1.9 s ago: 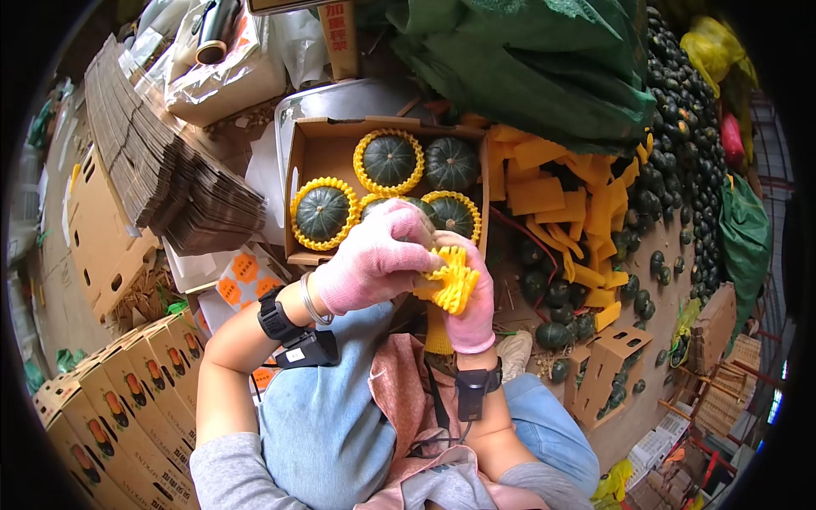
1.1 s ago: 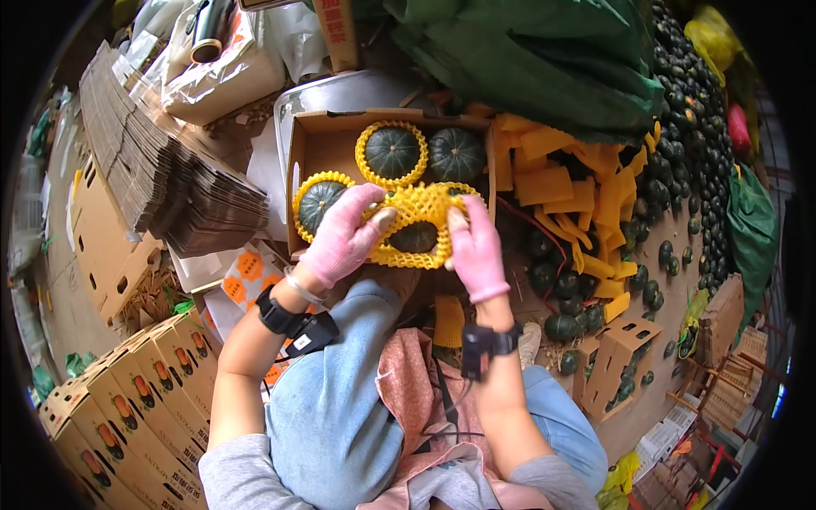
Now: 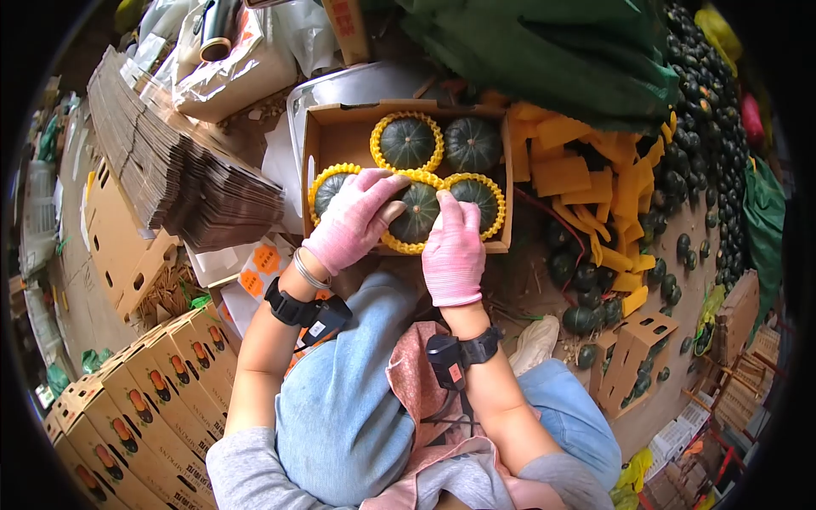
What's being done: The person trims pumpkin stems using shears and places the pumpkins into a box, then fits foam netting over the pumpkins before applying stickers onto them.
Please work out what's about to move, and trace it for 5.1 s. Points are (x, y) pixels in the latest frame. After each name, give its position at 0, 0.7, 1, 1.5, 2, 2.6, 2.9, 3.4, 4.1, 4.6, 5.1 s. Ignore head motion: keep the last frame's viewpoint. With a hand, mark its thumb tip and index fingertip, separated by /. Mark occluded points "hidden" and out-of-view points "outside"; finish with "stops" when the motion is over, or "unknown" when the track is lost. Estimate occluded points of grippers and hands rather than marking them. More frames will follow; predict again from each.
dark green pumpkin: (412, 212) (339, 116) (335, 142) (338, 142) stops
yellow foam net: (412, 208) (335, 109) (332, 138) (332, 147) (341, 143) stops
dark green pumpkin: (472, 144) (472, 144) (472, 144) (472, 144) (479, 144) (469, 204) (427, 207) (427, 207) (427, 207) (427, 207) (406, 207)
yellow foam net: hidden hidden hidden hidden hidden (596, 194) (504, 250) (470, 257) (440, 300) (427, 205) (407, 200)
left hand: (400, 208)/(407, 181) (306, 186)/(294, 152) (304, 181)/(288, 152) (301, 180)/(287, 153) (475, 177)/(476, 128) (459, 238)/(489, 183) (501, 282)/(483, 248) (442, 239)/(454, 242) (404, 283)/(414, 284) (399, 200)/(395, 188) (385, 163)/(378, 158)
right hand: (440, 219)/(444, 193) (318, 144)/(357, 87) (320, 166)/(326, 120) (321, 168)/(331, 125) (542, 183)/(567, 166) (585, 215)/(593, 216) (504, 272)/(516, 267) (520, 265)/(508, 247) (470, 307)/(450, 284) (460, 184)/(461, 178) (447, 172)/(456, 169)

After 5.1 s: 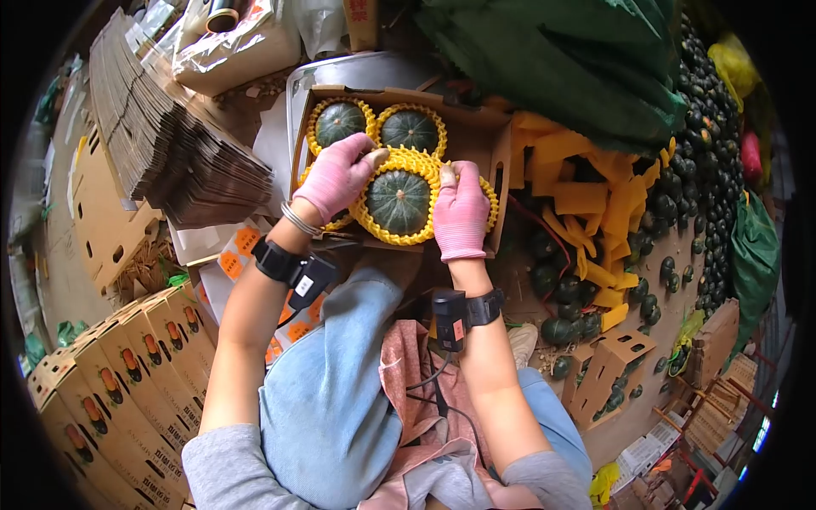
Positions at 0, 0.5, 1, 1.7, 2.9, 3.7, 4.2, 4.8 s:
dark green pumpkin: (399, 201) (403, 199) (401, 198) (480, 128) (467, 157) (461, 135) stops
yellow foam net: (399, 194) (403, 196) (401, 195) (477, 118) (461, 154) (459, 136) stops
white sticker backing sheet: hidden hidden hidden hidden hidden (243, 326) (230, 312) (245, 315)
left hand: (381, 154)/(375, 148) (387, 225)/(387, 163) (375, 233)/(388, 161) (429, 166)/(440, 117) (417, 164)/(431, 117) (239, 263)/(215, 244) (256, 279)/(232, 278) (244, 329)/(237, 325)
right hand: (444, 169)/(453, 167) (429, 220)/(434, 184) (432, 214)/(442, 179) (447, 142)/(501, 102) (439, 181)/(462, 125) (492, 184)/(507, 167) (382, 238)/(378, 202) (394, 270)/(390, 248)

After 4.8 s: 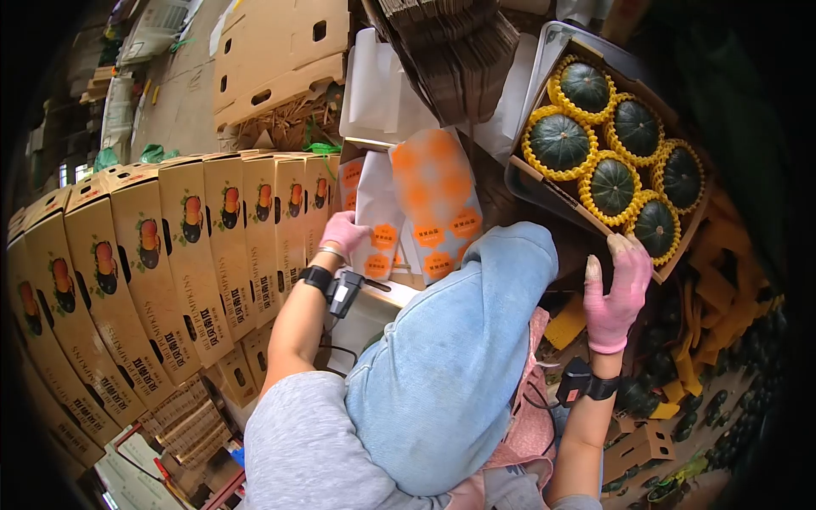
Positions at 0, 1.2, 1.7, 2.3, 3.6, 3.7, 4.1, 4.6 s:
white sticker backing sheet: (379, 217) (536, 167) (550, 174) (589, 157) (386, 105) stops
white sheet of orange stickers: (351, 185) (351, 185) (351, 185) (351, 185) (351, 185) (351, 185) (351, 185) (374, 213)
orange sticker: (384, 236) (648, 223) (614, 185) stops
orange sticker: (377, 265) (520, 255) (539, 275) (556, 259) (658, 233) (658, 231) stops
left hand: (373, 230)/(364, 222) (528, 123)/(534, 137) (540, 219)/(546, 184) (570, 194)/(576, 194) (368, 169)/(339, 130) (364, 180)/(333, 143) (364, 198)/(341, 175) (345, 176)/(339, 161)
right hand: (596, 260)/(609, 240) (663, 219)/(681, 198) (618, 185)/(634, 164) (568, 264)/(576, 237) (666, 232)/(690, 228) (663, 229)/(690, 223) (645, 224)/(658, 210) (647, 229)/(658, 215)

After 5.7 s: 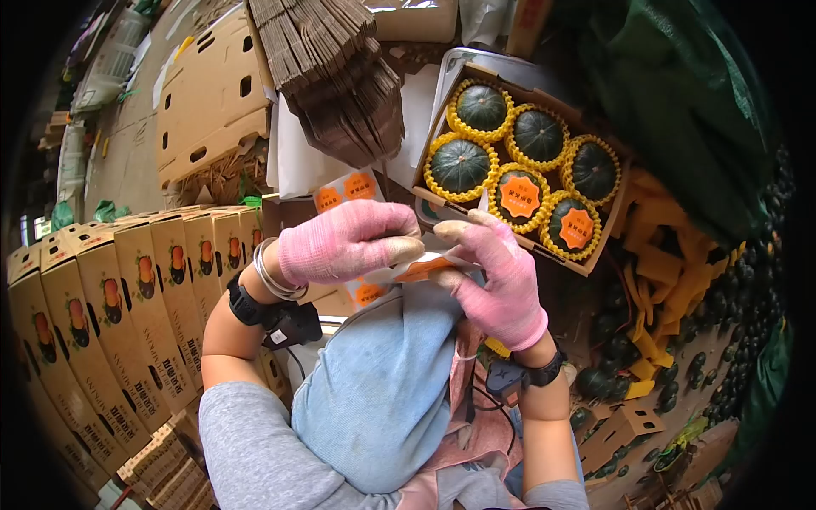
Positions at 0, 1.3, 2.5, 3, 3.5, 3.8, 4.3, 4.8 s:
white sheet of orange stickers: (405, 268) (449, 284) (439, 270) (461, 250) (469, 254) (475, 253) (478, 257) (478, 269)
orange sticker: (425, 268) (461, 160) stops
orange sticker: hidden (507, 303) hidden hidden (533, 253) (534, 269) (560, 306) (597, 168)
orange sticker: hidden hidden (443, 288) (456, 266) (459, 274) (467, 281) (459, 276) (453, 288)
orange sticker: hidden hidden (393, 268) (402, 251) (403, 251) (413, 259) (409, 254) (404, 262)
left hand: (414, 253)/(405, 258) (421, 246)/(415, 259) (406, 269)/(419, 239) (422, 213)/(434, 212) (428, 201)/(442, 211) (430, 210)/(440, 216) (430, 213)/(436, 219) (423, 218)/(431, 226)
right hand: (442, 273)/(443, 235) (489, 238)/(487, 186) (521, 284)/(514, 273) (537, 290)/(530, 277) (532, 264)/(538, 220) (540, 275)/(544, 242) (585, 287)/(581, 279) (593, 164)/(610, 142)

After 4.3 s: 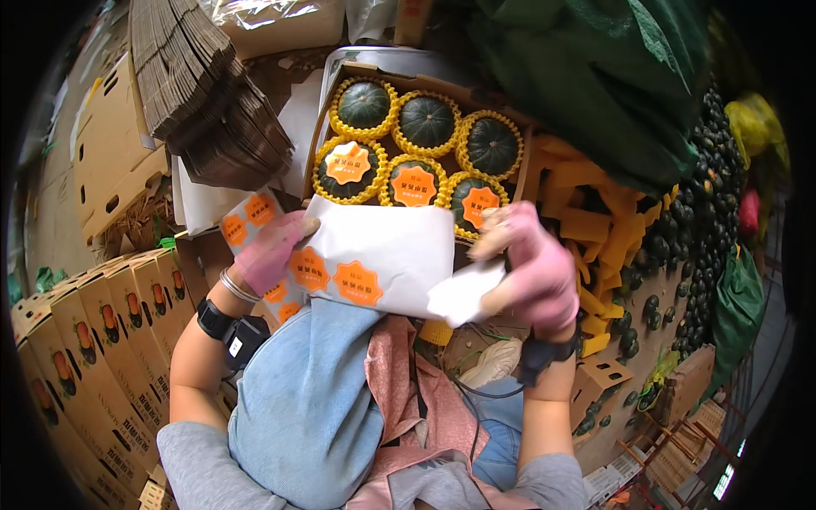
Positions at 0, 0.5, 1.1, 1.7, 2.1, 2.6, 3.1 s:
white sheet of orange stickers: (376, 259) (380, 270) (372, 230) (371, 243) (355, 250) (355, 241) (343, 232)
orange sticker: (462, 296) (497, 142) (483, 138) stops
orange sticker: (357, 283) (354, 296) (352, 265) (378, 245) (372, 242) (419, 115) (416, 113)
orange sticker: (309, 269) (307, 278) (303, 258) (328, 242) (304, 213) (305, 217) (299, 228)
left hand: (319, 225)/(329, 228) (315, 230)/(328, 236) (298, 205)/(314, 207) (311, 241)/(302, 235) (294, 200)/(295, 208) (308, 226)/(311, 214) (289, 212)/(301, 215)
right hand: (490, 270)/(479, 264) (491, 139)/(507, 113) (457, 233)/(487, 151) (426, 257)/(437, 227) (402, 222)/(397, 199) (433, 114)/(435, 96) (314, 228)/(309, 217)

